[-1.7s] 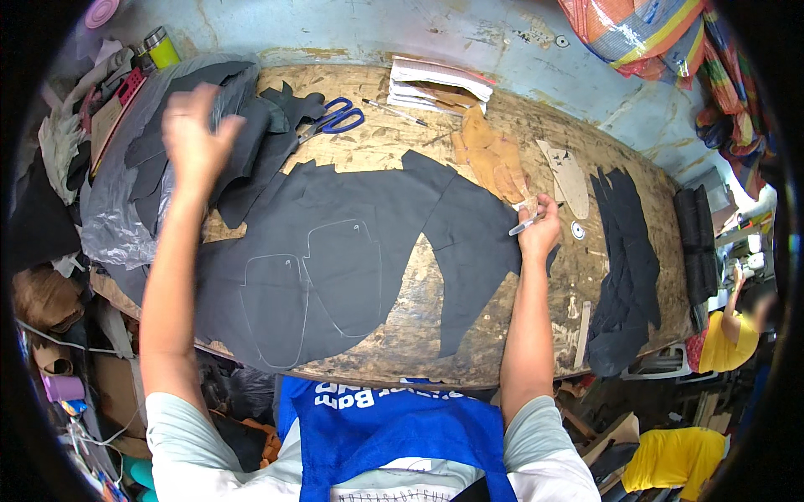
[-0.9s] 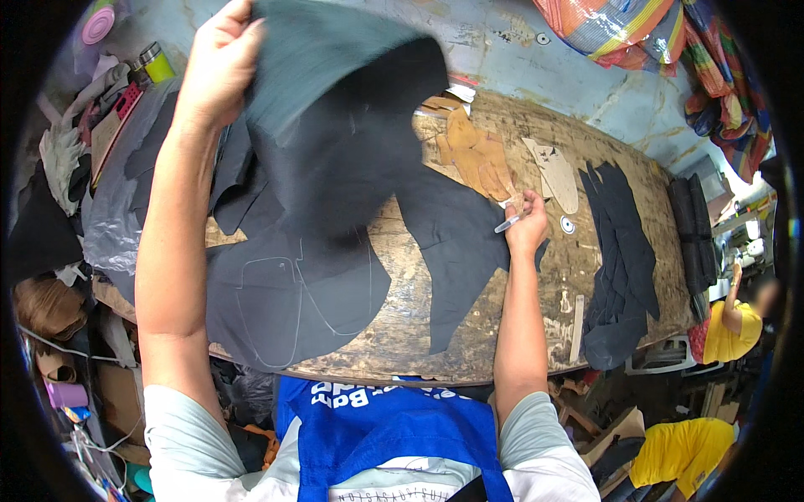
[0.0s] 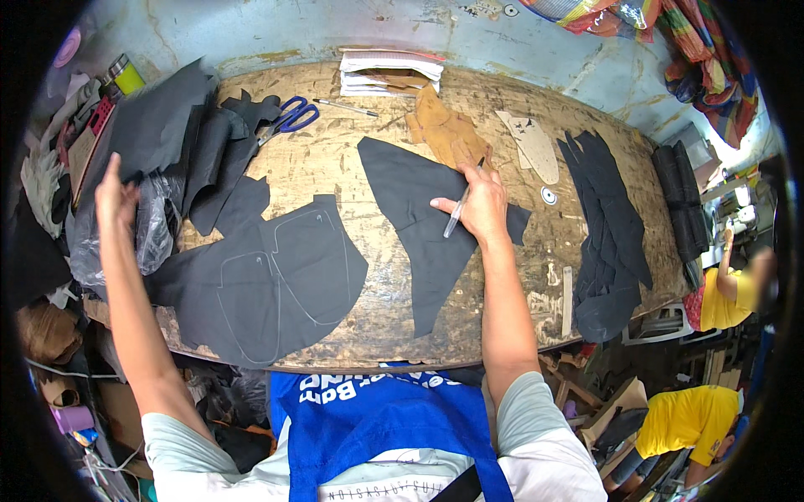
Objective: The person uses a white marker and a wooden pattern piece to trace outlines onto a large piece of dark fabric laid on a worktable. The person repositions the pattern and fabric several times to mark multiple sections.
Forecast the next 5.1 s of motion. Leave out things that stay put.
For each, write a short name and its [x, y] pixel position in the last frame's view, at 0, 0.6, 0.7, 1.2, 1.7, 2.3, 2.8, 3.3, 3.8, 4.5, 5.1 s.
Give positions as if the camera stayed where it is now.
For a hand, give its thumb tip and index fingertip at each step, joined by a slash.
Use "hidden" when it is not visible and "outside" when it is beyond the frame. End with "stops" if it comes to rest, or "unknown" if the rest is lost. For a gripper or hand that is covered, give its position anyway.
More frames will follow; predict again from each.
white marker pen: [457, 211] [481, 217] [512, 209] [552, 192] [375, 230] [455, 151] [550, 184] [474, 161] [505, 305] [550, 297] [510, 311]
broad dark fabric piece: [157, 123] [147, 137] stops
small angular dark fabric piece: [427, 220] [421, 214] [442, 206] [457, 233] [381, 300] [381, 300] [381, 300] [381, 300] [381, 300] [381, 300] hidden
large rounded dark fabric piece: [211, 151] [211, 151] [211, 151] [211, 151] [192, 131] [360, 152] [382, 243] [401, 234] stops
long jagged dark fabric piece: hidden hidden hidden hidden [256, 138] [273, 183] [296, 156] [322, 184] [365, 231] [356, 240] [336, 275]
L-shaped dark fabric piece: [232, 163] [232, 163] [232, 163] [232, 163] [240, 186] [236, 136] [281, 164] stops
left hand: [117, 152]/[120, 161] [318, 234]/[295, 225] [325, 233]/[304, 234] [233, 198]/[203, 173] [167, 142]/[187, 134] [212, 154]/[179, 148] [350, 196]/[347, 158] [300, 155]/[292, 130] [285, 220]/[256, 205] [238, 249]/[241, 222] [236, 314]/[223, 287]
right hand: [438, 197]/[466, 168] [469, 185]/[471, 179] [496, 177]/[489, 173] [480, 179]/[458, 156] [314, 208]/[314, 206] [384, 130]/[393, 110] [463, 202]/[447, 151] [437, 150]/[434, 163] [464, 283]/[486, 260] [503, 267]/[518, 244] [470, 280]/[478, 267]

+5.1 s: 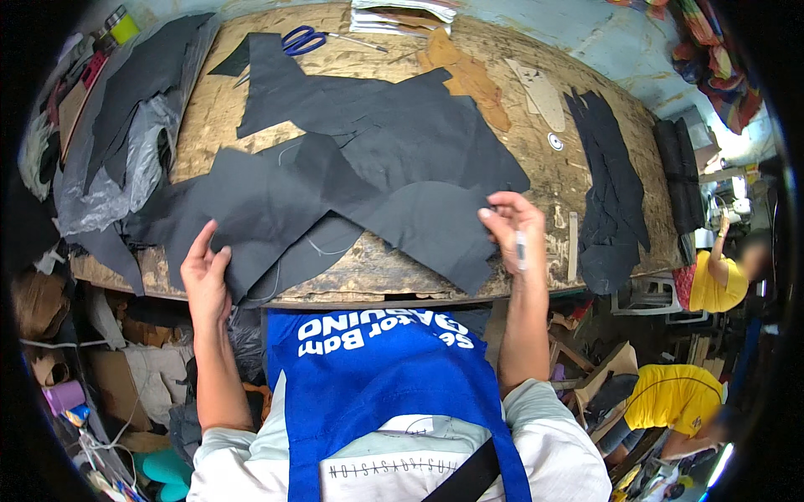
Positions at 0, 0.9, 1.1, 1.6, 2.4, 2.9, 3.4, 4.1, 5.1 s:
white marker pen: [520, 247] [504, 123] [477, 137] [363, 184] [495, 110] [476, 114] [472, 113] [481, 129] [454, 251]
large rounded dark fabric piece: [427, 141] [427, 141] [423, 140] [362, 131] [399, 163] [413, 163] [416, 164] [424, 148] [431, 109]
long jagged dark fabric piece: [339, 207] [325, 224] [313, 226] [345, 227] [345, 227] [345, 227] [345, 227] [345, 227] [302, 213]
brown and cream pattern piece with holes: [477, 88] [487, 82] [499, 80] [499, 80] [483, 79] [476, 74] [488, 53] [486, 95] [422, 185]
brown and beige pattern pieces: [440, 55] [440, 55] [440, 55] [440, 55] [440, 55] [456, 50] [478, 39] [475, 70] [475, 70]
left hand: [230, 251]/[216, 223] [257, 188]/[232, 176] [235, 188]/[217, 174] [348, 173]/[325, 132] [379, 126]/[386, 104] [392, 144]/[393, 123] [395, 146]/[398, 126] [413, 110]/[403, 85] [257, 238]/[228, 208]
right hand: [480, 214]/[488, 201] [492, 120]/[510, 108] [466, 130]/[492, 119] [356, 171]/[360, 156] [494, 88]/[503, 85] [463, 103]/[484, 87] [484, 97]/[485, 87] [483, 126]/[496, 116] [434, 217]/[447, 205]

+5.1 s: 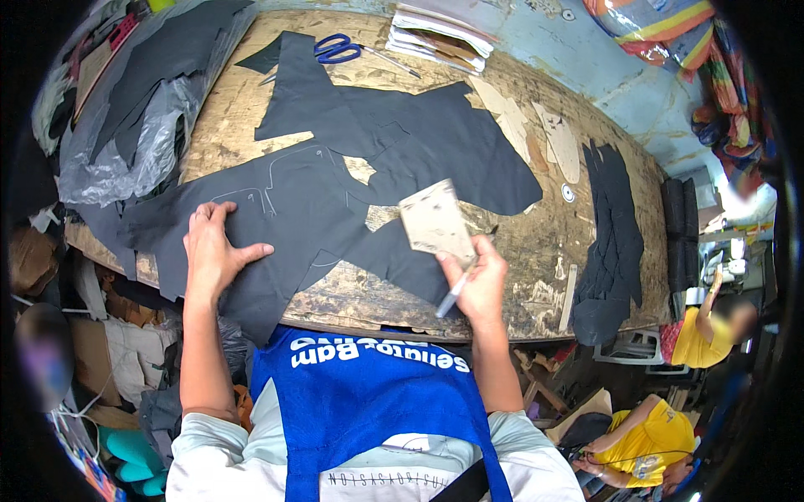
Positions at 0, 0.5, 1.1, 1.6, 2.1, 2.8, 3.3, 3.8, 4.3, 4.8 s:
white marker pen: [455, 290] [551, 276] [421, 307] [516, 300] [516, 250] [387, 205] [413, 176] [443, 183] [452, 257] [473, 268]
long jagged dark fabric piece: [308, 226] [326, 210] [290, 213] stops
brown and cream pattern piece with holes: [436, 222] [549, 203] [396, 261] [393, 233] [395, 232] [423, 233] [361, 230] [375, 227] [396, 233] [408, 244]
left hand: [260, 245]/[235, 210] [254, 238]/[240, 213] [331, 241]/[335, 215] [398, 304]/[396, 250] [409, 299]/[407, 254] [414, 299]/[416, 261] [408, 299]/[410, 254] [409, 299]/[409, 251] [407, 297]/[408, 252] [419, 211]/[409, 212]
right hand: [441, 253]/[455, 244] [530, 229]/[534, 223] [399, 299]/[430, 260] [521, 247]/[509, 224] [486, 228]/[486, 214] [347, 227]/[351, 224] [382, 195]/[388, 193] [413, 188]/[419, 190] [440, 239]/[447, 236] [439, 269]/[444, 271]

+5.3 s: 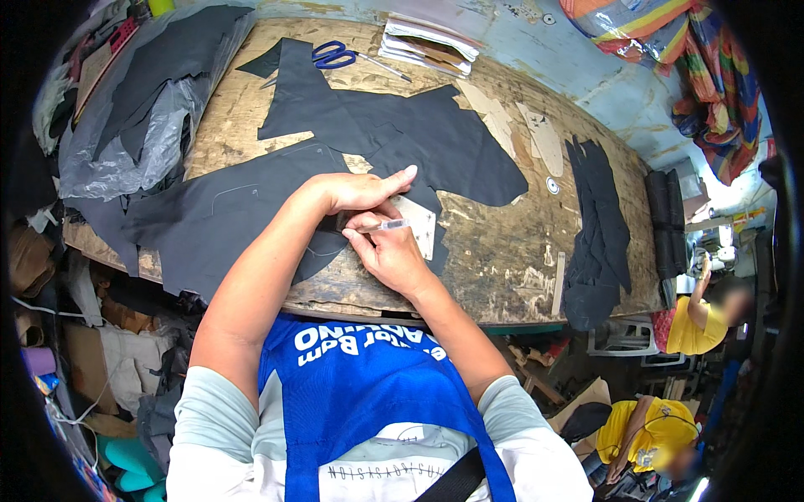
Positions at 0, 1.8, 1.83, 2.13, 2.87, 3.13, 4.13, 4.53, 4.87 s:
white marker pen: [382, 226] [444, 248] [438, 247] [485, 271] [500, 242] [491, 280] [474, 218] [372, 235] [344, 201]
long jagged dark fabric piece: [270, 201] [304, 221] [302, 222] [341, 215] [362, 224] [368, 212] [334, 190] stops
brown and cream pattern piece with holes: [412, 223] [193, 243] [193, 244] [207, 239] [433, 176] [452, 204] [356, 227] [352, 224] [357, 233]
left hand: [416, 172]/[403, 187] [185, 257]/[177, 236] [182, 259]/[176, 236] [194, 255]/[195, 236] [299, 236]/[282, 223] [300, 193]/[292, 182] [416, 321]/[383, 253] [416, 321]/[398, 265] [409, 319]/[391, 267]
right hand: [351, 230]/[354, 229] [441, 215]/[452, 203] [433, 220]/[446, 207] [478, 230]/[486, 230] [472, 207]/[482, 199] [475, 236]/[488, 231] [427, 207]/[425, 200] [331, 265]/[334, 260] [313, 227]/[321, 225]

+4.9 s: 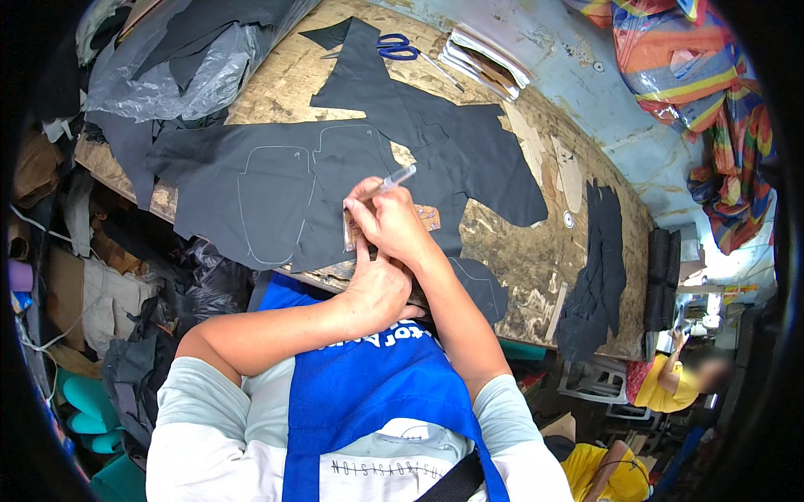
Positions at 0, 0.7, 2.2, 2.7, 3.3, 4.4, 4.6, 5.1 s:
white marker pen: [384, 186] [433, 176] [445, 227] [419, 193] [472, 203] [559, 282] [581, 268] [550, 226]
long jagged dark fabric piece: [364, 169] [364, 169] [364, 169] [364, 169] [364, 169] [468, 233] [479, 238] [630, 243]
brown and cream pattern piece with holes: [383, 221] [372, 212] [393, 227] [379, 247] [394, 256] [298, 185] [298, 186] [262, 159]
left hand: [416, 315]/[408, 261] [413, 299]/[404, 241] [404, 191]/[397, 188] [391, 301]/[405, 278] [387, 304]/[401, 279] [274, 191]/[270, 176] [275, 193]/[268, 174] [240, 174]/[241, 164]
right hand: [349, 203]/[355, 203] [397, 178]/[401, 180] [415, 226]/[416, 235] [383, 189]/[382, 192] [434, 186]/[427, 188] [520, 268]/[523, 255] [536, 251]/[543, 241] [655, 285]/[662, 296]

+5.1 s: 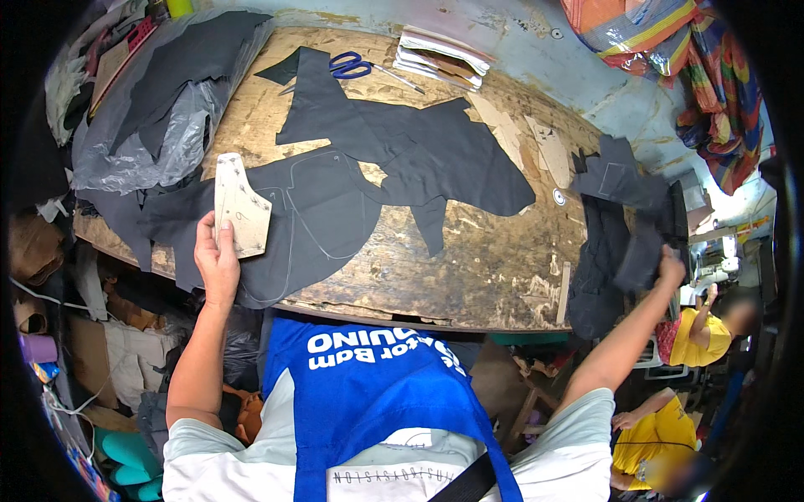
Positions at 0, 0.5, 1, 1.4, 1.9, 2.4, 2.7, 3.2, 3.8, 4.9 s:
white marker pen: [538, 209] [511, 184] [602, 244] [582, 259] [590, 270] [503, 316] [444, 297] [462, 273] [506, 294] [453, 304]
large rounded dark fabric piece: [452, 157] [450, 155] [489, 181] [426, 176] [419, 199] [379, 248] [379, 248] [393, 231] [383, 239] [363, 214]
long jagged dark fabric piece: [628, 207] [609, 241] stops
brown and cream pattern piece with holes: [240, 207] [265, 217] [265, 219] [265, 216] [265, 214] [264, 212] [229, 202] [326, 245] [453, 232] [397, 266]
left hand: [225, 223]/[225, 213] [246, 221]/[225, 201] [363, 191]/[435, 176] [226, 192]/[345, 122] [329, 209]/[330, 176] [275, 231]/[233, 180] [231, 208]/[226, 197] [323, 258]/[321, 232] [319, 242]/[308, 192] [415, 358]/[415, 307]
right hand: [663, 243]/[673, 253] [504, 184]/[523, 182] [554, 205]/[572, 190] [541, 233]/[567, 223] [549, 246]/[575, 227] [479, 296]/[492, 284] [425, 284]/[450, 270] [452, 246]/[466, 241] [482, 265]/[492, 262] [437, 282]/[441, 273]

